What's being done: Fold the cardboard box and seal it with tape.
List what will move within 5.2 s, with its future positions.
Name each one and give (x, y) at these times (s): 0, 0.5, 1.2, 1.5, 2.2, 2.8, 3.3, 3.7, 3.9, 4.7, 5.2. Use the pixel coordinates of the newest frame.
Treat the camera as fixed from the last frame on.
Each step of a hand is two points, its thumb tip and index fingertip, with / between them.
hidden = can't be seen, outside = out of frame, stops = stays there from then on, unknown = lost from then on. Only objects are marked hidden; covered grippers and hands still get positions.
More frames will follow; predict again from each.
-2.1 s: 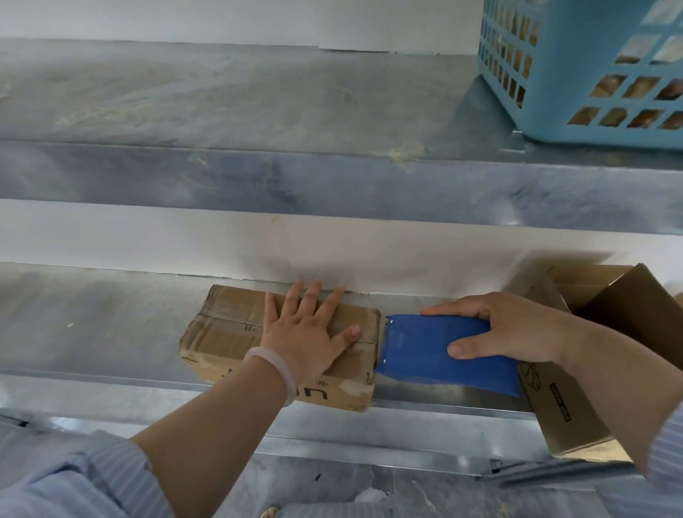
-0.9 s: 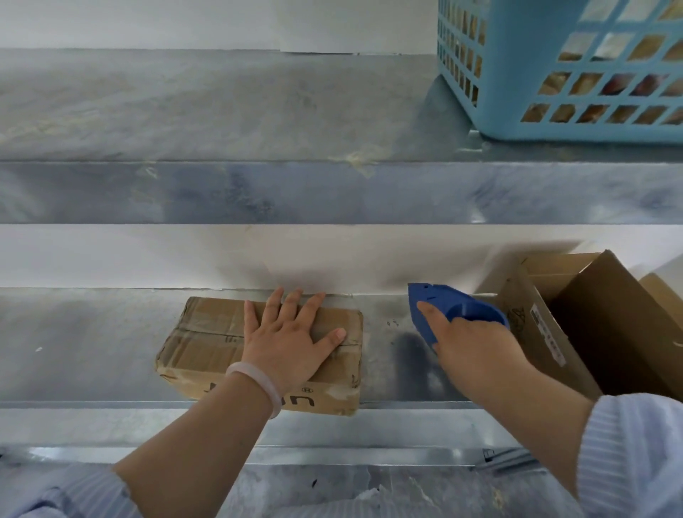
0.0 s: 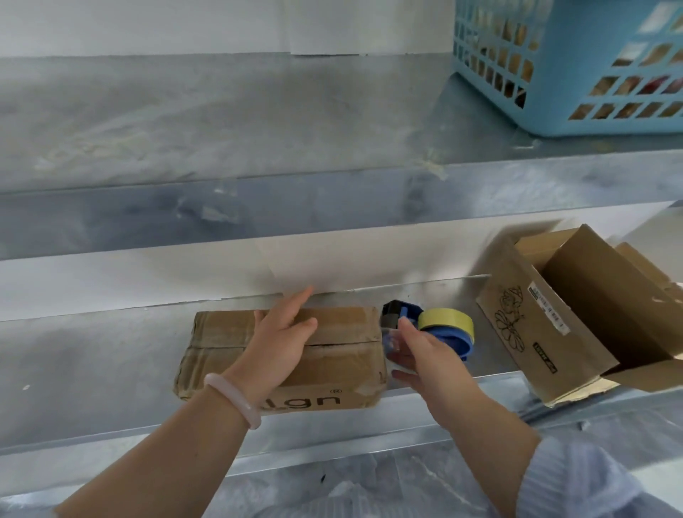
small closed cardboard box: (283, 359) (287, 358) (281, 360) (285, 361) (287, 361) (285, 360) (279, 366) (263, 361) (284, 368) (322, 361) (322, 361)
blue tape dispenser with tape roll: (432, 330) (432, 330) (432, 330) (432, 330) (432, 330) (432, 330) (432, 330) (432, 330) (432, 330) (428, 338) (430, 357)
left hand: (314, 312)/(315, 281) (331, 358)/(324, 302) (286, 362)/(302, 325) (280, 376)/(287, 342) (241, 379)/(233, 330) (259, 328)/(241, 300) (221, 336)/(225, 317) (221, 382)/(214, 337) (251, 478)/(259, 369) (394, 392)/(381, 332) (444, 353)/(422, 350)
right hand: (395, 325)/(387, 338) (383, 336)/(378, 343) (328, 347)/(331, 315) (297, 385)/(312, 333) (308, 382)/(340, 343) (299, 331)/(342, 297) (347, 328)/(342, 300) (238, 414)/(297, 327) (276, 399)/(313, 323) (445, 360)/(452, 331) (434, 397)/(444, 360)

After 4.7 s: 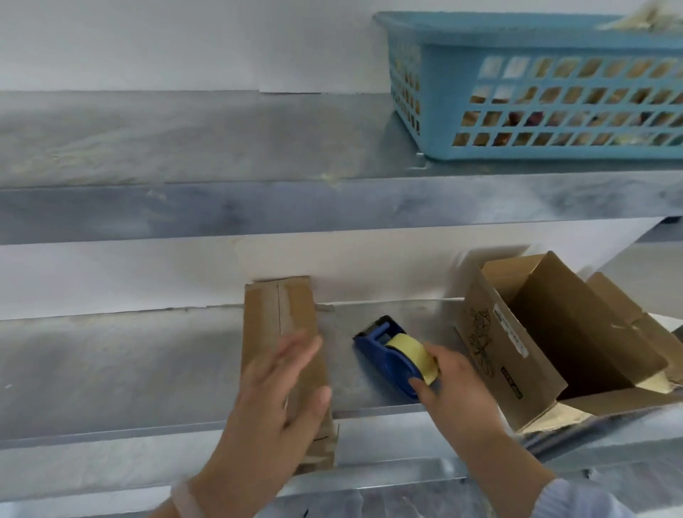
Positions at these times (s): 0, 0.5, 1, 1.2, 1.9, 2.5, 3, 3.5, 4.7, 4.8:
blue tape dispenser with tape roll: (396, 357) (396, 376) (431, 357) (432, 335) (424, 372) (416, 414) (409, 422) (446, 437) (409, 432) (410, 430)
left hand: (330, 395)/(326, 339) (407, 371)/(388, 368) (404, 365)/(402, 345) (387, 345)/(395, 325) (341, 323)/(367, 329) (339, 360)/(351, 361) (283, 366)/(289, 374) (211, 434)/(216, 439) (234, 432)/(246, 437) (238, 425)/(249, 431)
right hand: (411, 379)/(419, 351) (396, 416)/(409, 379) (478, 359)/(467, 348) (494, 330)/(463, 318) (438, 357)/(414, 330) (423, 409)/(397, 353) (426, 426)/(402, 388) (461, 457)/(420, 399) (412, 457)/(381, 407) (417, 453)/(384, 401)

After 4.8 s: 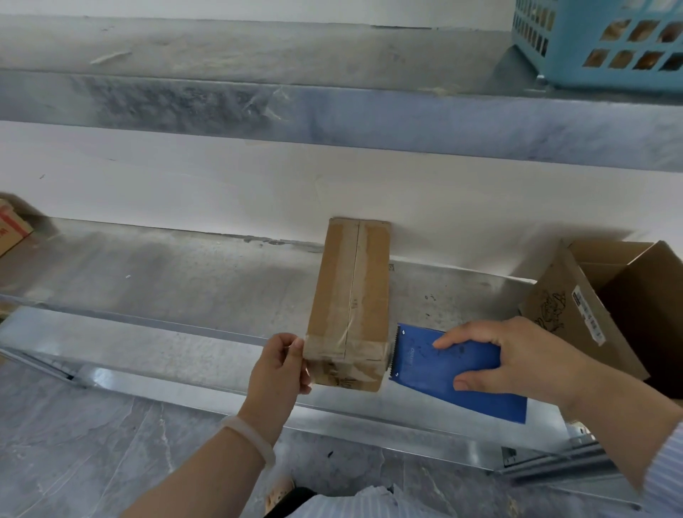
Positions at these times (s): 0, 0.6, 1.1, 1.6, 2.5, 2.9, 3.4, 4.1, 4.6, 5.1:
blue tape dispenser with tape roll: (459, 372) (461, 373) (515, 395) (454, 402) (460, 313) stops
left hand: (296, 341)/(305, 348) (323, 305)/(321, 273) (391, 342)/(408, 307) (392, 338)/(401, 297) (372, 321)/(397, 292) (322, 298)/(310, 270) (334, 317)/(312, 289) (344, 336)/(318, 297) (329, 332)/(317, 288) (328, 363)/(339, 342)
right hand: (462, 393)/(436, 345) (452, 388)/(436, 339) (520, 412)/(486, 356) (430, 386)/(421, 358) (456, 356)/(438, 318) (413, 334)/(416, 315) (376, 330)/(376, 312) (371, 326)/(377, 316) (370, 347)/(394, 297) (362, 368)/(357, 347)

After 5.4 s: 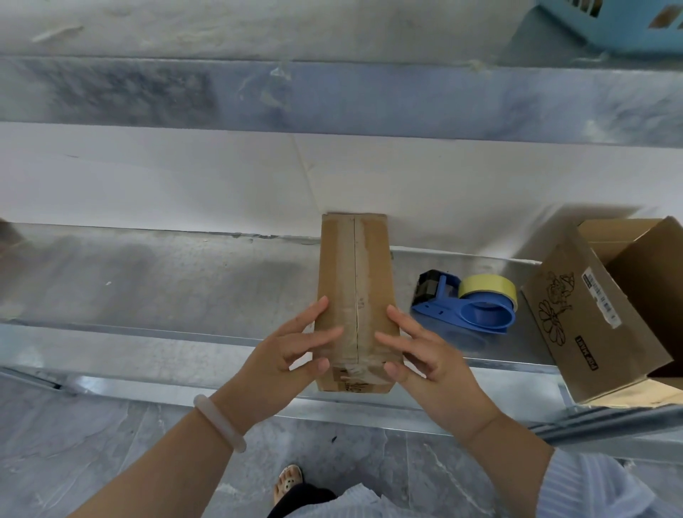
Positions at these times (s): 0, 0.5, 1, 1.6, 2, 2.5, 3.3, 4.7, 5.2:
small closed cardboard box: (355, 301) (356, 300) (351, 312) (337, 325) (311, 310) (331, 312) (354, 305) stops
blue tape dispenser with tape roll: (465, 302) (465, 302) (465, 302) (465, 302) (465, 302) (465, 302) (462, 307) (519, 295) (529, 328)
left hand: (329, 359)/(345, 322) (321, 320)/(316, 298) (315, 334)/(319, 311) (267, 285)/(257, 272) (249, 313)/(207, 295) (295, 361)/(272, 315) (377, 326)/(360, 280) (463, 298)/(498, 308) (421, 268)/(448, 287)
right hand: (383, 367)/(372, 335) (385, 333)/(393, 305) (390, 350)/(395, 318) (415, 294)/(396, 286) (349, 335)/(342, 300) (344, 351)/(346, 305) (486, 317)/(495, 289) (570, 293)/(512, 284) (570, 334)/(532, 266)

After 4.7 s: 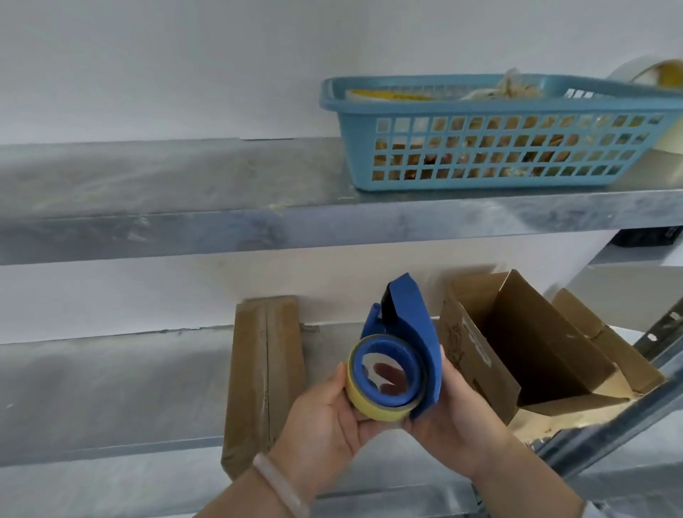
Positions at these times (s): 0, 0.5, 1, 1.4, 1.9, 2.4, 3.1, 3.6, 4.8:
blue tape dispenser with tape roll: (396, 352) (382, 385) (354, 421) (354, 425) (348, 425) (361, 433) (407, 439) (418, 440) (383, 452)
left hand: (348, 364)/(382, 367) (309, 342)/(339, 355) (299, 355)/(324, 374) (307, 386)/(324, 394) (307, 369)/(324, 390) (249, 389)/(258, 415) (191, 440)/(208, 442) (194, 447)/(205, 436) (305, 405)/(313, 364)
right hand: (429, 345)/(388, 344) (400, 383)/(385, 328) (376, 444)/(346, 367) (383, 445)/(345, 370) (383, 443)/(340, 369) (389, 454)/(343, 382) (428, 459)/(377, 392) (427, 461)/(382, 396) (368, 463)/(343, 410)

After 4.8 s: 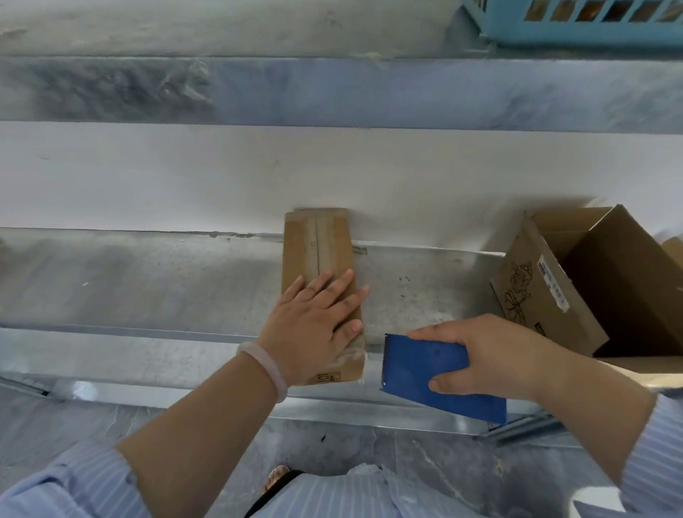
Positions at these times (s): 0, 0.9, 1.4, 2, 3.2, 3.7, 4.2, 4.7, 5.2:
small closed cardboard box: (320, 293) (321, 294) (322, 292) (323, 290) (317, 289) (318, 291) (322, 290) (322, 289) (310, 320)
blue tape dispenser with tape roll: (443, 377) (428, 413) (446, 292) (428, 298) (422, 299) stops
left hand: (359, 320)/(368, 282) (358, 319)/(369, 282) (354, 316)/(367, 279) (349, 308)/(359, 273) (324, 346)/(295, 292) (306, 344)/(289, 293) (288, 322)/(290, 300) (285, 322)/(286, 301) (256, 324)/(230, 301)
right hand: (422, 384)/(399, 330) (422, 411)/(416, 395) (464, 324)/(421, 273) (424, 340)/(408, 304) (334, 342)/(336, 297) (344, 338)/(348, 291) (355, 317)/(354, 295) (336, 321)/(345, 294) (385, 302)/(357, 311)

